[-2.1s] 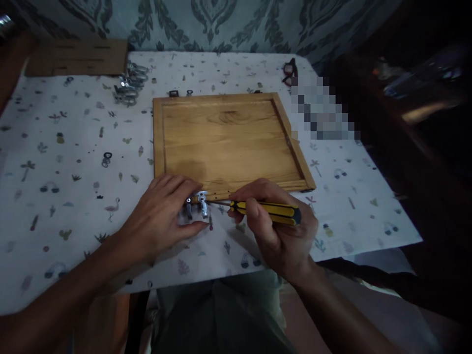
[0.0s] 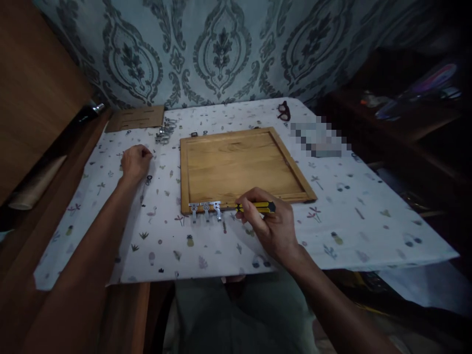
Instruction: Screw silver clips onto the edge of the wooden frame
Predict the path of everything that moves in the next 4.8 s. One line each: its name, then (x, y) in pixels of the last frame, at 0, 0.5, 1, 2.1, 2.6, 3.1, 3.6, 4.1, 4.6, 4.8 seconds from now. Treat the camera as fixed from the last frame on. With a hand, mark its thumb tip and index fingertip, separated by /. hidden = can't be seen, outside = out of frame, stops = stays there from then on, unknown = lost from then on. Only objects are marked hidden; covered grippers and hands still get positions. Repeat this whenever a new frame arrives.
yellow and black screwdriver: (251, 207) (253, 209) (254, 212) (261, 213) (263, 214) (266, 218) (285, 234) (314, 255) (281, 272) (271, 258)
silver clip: (218, 210) (218, 210) (218, 210) (218, 210) (218, 210) (218, 210) (228, 213) (248, 230) (249, 252) (238, 237)
tiny screw: (153, 155) (178, 167) (217, 200) hidden hidden hidden hidden hidden hidden hidden
left hand: (150, 154)/(150, 155) (178, 170)/(176, 168) (216, 201)/(218, 203) (217, 235)/(225, 222) (218, 239)/(226, 228) (214, 238)/(218, 257) (226, 222)/(217, 220) (252, 236)/(244, 245) (255, 257)/(248, 266) (235, 240)/(230, 254)
right hand: (241, 197)/(241, 208) (242, 200)/(241, 209) (241, 204)/(240, 211) (247, 209)/(246, 209) (249, 207)/(247, 211) (261, 211)/(252, 213) (288, 224)/(271, 228) (294, 243)/(289, 257) (252, 272)/(254, 272) (240, 251)/(243, 253)

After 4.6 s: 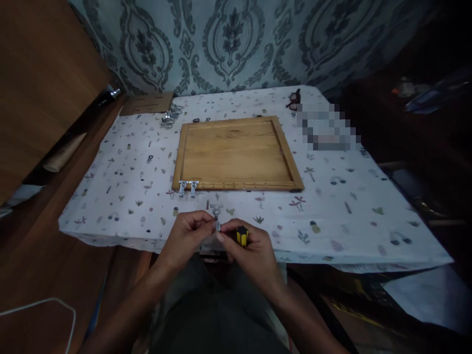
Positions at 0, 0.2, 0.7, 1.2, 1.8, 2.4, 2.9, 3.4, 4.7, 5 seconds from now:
yellow and black screwdriver: (241, 237) (235, 225) (221, 193) (218, 192) (216, 191) (216, 192) (216, 192) (216, 193) (247, 175) (238, 173)
silver clip: (217, 218) (211, 206) (206, 184) (204, 183) (203, 184) (203, 184) (203, 184) (203, 185) (205, 188) (205, 188)
left hand: (221, 222)/(217, 232) (206, 206)/(203, 219) (203, 173)/(199, 180) (205, 177)/(201, 183) (204, 178)/(202, 184) (205, 180)/(203, 184) stops
right hand: (216, 233)/(219, 235) (209, 216)/(214, 221) (203, 187)/(210, 193) (200, 187)/(208, 193) (199, 187)/(206, 194) (197, 188)/(205, 194) (199, 189)/(205, 193) (200, 190)/(205, 194) (264, 152)/(244, 166) unknown

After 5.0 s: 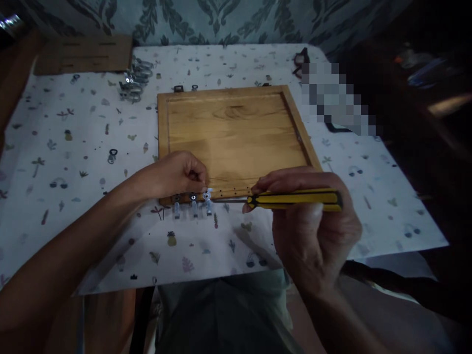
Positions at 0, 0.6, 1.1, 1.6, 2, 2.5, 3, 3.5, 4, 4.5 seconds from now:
yellow and black screwdriver: (298, 202) (265, 196) (259, 197) (259, 196) (253, 198) (251, 199) (254, 199) (259, 198) (263, 198) (271, 198)
left hand: (205, 192)/(201, 195) (206, 191)/(202, 195) (207, 191)/(203, 195) (131, 160)/(134, 146) (110, 187)/(115, 177) (92, 194)/(100, 185) (112, 201)/(115, 199) (144, 204)/(143, 205) (206, 194)/(199, 198) (210, 192)/(212, 196)

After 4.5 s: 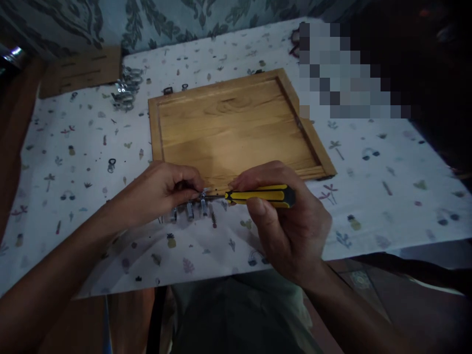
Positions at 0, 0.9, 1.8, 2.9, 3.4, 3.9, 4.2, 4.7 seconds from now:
left hand: (201, 193)/(205, 197) (201, 191)/(210, 195) (203, 194)/(206, 198) (211, 212)/(200, 192) stops
right hand: (246, 197)/(239, 192) (251, 193)/(242, 195) (249, 192)/(242, 196) (247, 193)/(239, 192) (242, 195)/(237, 192) (271, 191)/(248, 189) (265, 181)/(244, 180) (260, 189)/(240, 187)

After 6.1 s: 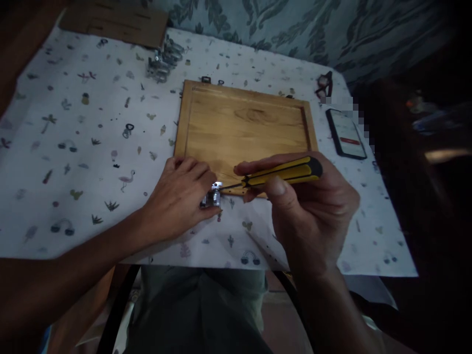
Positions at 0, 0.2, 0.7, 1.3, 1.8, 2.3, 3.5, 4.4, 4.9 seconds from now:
yellow and black screwdriver: (270, 177) (266, 177) (257, 172) (257, 179) (252, 185) (267, 163) (295, 206) (291, 200) (271, 181)
right hand: (263, 176)/(259, 164) (253, 174)/(256, 168) (255, 172)/(256, 158) (265, 175)/(264, 161) (268, 181)/(271, 150) (281, 171)/(279, 128) (318, 215)/(277, 169) (312, 190)/(302, 174) (278, 170)/(281, 164)

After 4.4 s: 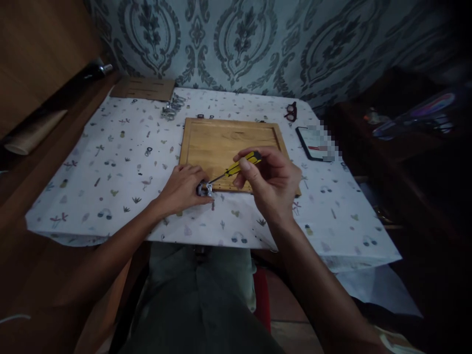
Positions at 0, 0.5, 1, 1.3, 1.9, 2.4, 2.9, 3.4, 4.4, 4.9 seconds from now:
yellow and black screwdriver: (235, 168) (232, 166) (225, 166) (225, 167) (235, 170) (233, 170) (226, 169) (231, 168) stops
right hand: (237, 160)/(240, 157) (234, 159)/(236, 156) (223, 161)/(226, 160) (222, 162)/(225, 161) (241, 163)/(241, 162) (234, 165)/(234, 163) (225, 162)/(226, 162) (235, 160)/(235, 160) (231, 160)/(231, 160) (232, 160)/(231, 162)

